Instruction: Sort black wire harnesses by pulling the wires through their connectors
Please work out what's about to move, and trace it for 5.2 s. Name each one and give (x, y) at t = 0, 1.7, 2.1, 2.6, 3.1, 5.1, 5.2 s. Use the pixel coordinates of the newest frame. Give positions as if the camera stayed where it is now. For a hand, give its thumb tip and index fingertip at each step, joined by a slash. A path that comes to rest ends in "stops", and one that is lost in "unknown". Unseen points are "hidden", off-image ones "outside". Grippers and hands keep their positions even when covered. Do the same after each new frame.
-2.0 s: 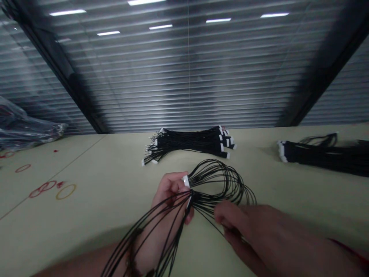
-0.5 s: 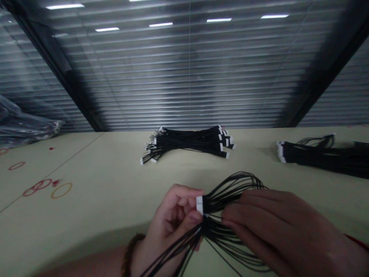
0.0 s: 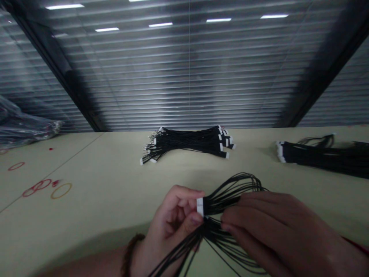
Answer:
black wire harness with white connectors: (222, 213) (217, 202) (220, 206) (222, 211) (222, 212) hidden outside
left hand: (199, 214)/(204, 201) (191, 198)/(194, 186) (194, 208)/(199, 192) (196, 211)/(204, 196) (199, 214)/(207, 198) (236, 270)/(249, 274) (236, 272)/outside
right hand: (244, 227)/(239, 242) (336, 130)/(286, 157) (239, 216)/(230, 223) (241, 220)/(229, 229) (239, 218)/(228, 226) unknown

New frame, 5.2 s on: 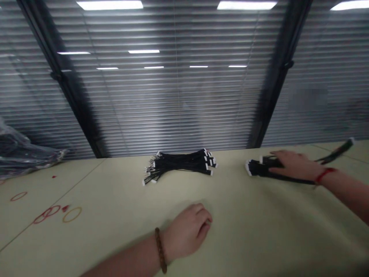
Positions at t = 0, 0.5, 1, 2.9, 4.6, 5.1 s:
black wire harness with white connectors: (308, 162) (303, 172) stops
black wire harness with white connectors: hidden hidden (176, 161) (212, 87) (203, 102) (195, 107)
left hand: (208, 224)/(214, 229) (203, 225)/(208, 226) (198, 228)/(203, 230) (274, 221)/(294, 229) (281, 256)/(283, 231) (282, 263)/(284, 231)
right hand: (268, 154)/(267, 151) (204, 163)/(204, 158) (195, 156)/(196, 152) (238, 98)/(231, 94) (237, 96)/(231, 94) (232, 96)/(226, 94)

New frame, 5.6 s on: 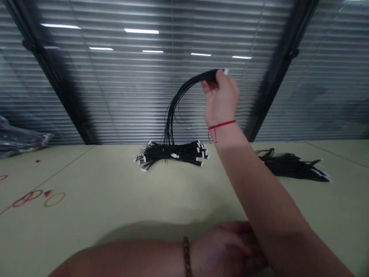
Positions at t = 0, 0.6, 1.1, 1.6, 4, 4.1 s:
black wire harness with white connectors: (180, 94) (171, 161) (164, 208) hidden (291, 110) (292, 110)
left hand: (258, 265)/(270, 229) (269, 255)/(266, 232) outside/(286, 248) (283, 267)/(283, 263) (188, 145)/(186, 129) (178, 147)/(180, 133)

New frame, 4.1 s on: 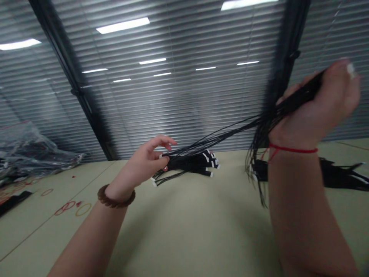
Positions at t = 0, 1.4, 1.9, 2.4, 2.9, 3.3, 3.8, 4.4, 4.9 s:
black wire harness with white connectors: (262, 122) (238, 138) (237, 138) (202, 174) (183, 178) (181, 174) (180, 170) (183, 169) (185, 171)
left hand: (174, 159)/(176, 147) (201, 276)/(231, 255) (227, 265)/(229, 215) (203, 169)/(197, 180) (178, 149)/(182, 156) (174, 149)/(183, 158) (173, 149)/(181, 147) (173, 147)/(170, 123) (173, 147)/(173, 146)
right hand: (343, 67)/(327, 81) (299, 80)/(285, 93) (294, 82)/(284, 93) (205, 103)/(209, 109) (179, 146)/(178, 127) (182, 143)/(177, 138) (181, 137)/(186, 142) (182, 130)/(189, 140) (184, 132)/(185, 141)

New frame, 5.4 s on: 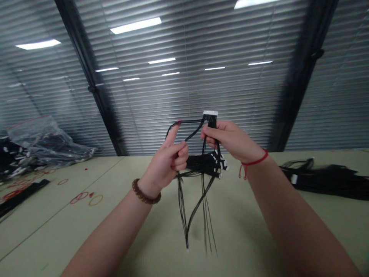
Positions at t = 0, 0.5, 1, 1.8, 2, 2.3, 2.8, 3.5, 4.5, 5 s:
black wire harness with white connectors: (197, 169) (194, 162) (204, 162) (189, 189) (189, 181) (187, 179) (181, 186) (185, 184) (173, 168) (163, 147)
left hand: (188, 144)/(184, 122) (175, 135)/(169, 115) (182, 146)/(186, 134) (200, 154)/(197, 155) (188, 144)/(187, 151) (199, 156)/(192, 148) (190, 152)/(188, 151) (189, 155)/(187, 155) (165, 125)/(162, 130) (139, 119)/(139, 130)
right hand: (200, 127)/(201, 137) (200, 127)/(201, 135) (203, 134)/(206, 142) (185, 147)/(188, 149) (193, 156)/(190, 142) (186, 153)/(190, 146) (186, 159)/(189, 152) (186, 152)/(194, 150) (199, 141)/(200, 145) (225, 115)/(214, 122)

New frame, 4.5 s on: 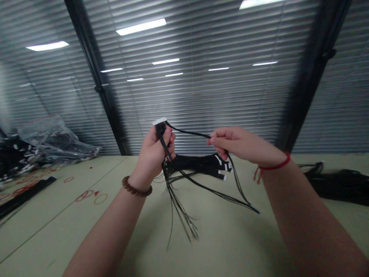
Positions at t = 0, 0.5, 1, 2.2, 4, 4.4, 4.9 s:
black wire harness with white connectors: (182, 169) (171, 148) (171, 176) (204, 142) (231, 219) (227, 227) (220, 225)
left hand: (175, 126)/(171, 131) (148, 119)/(147, 131) (173, 128)/(166, 143) (197, 163)/(197, 162) (242, 267)/(249, 255) (211, 172)/(209, 181) (203, 187)/(200, 197)
right hand: (208, 143)/(209, 147) (237, 117)/(224, 124) (216, 132)/(214, 134) (220, 114)/(228, 120) (204, 190)/(203, 188) (204, 208)/(201, 206) (199, 205)/(197, 205)

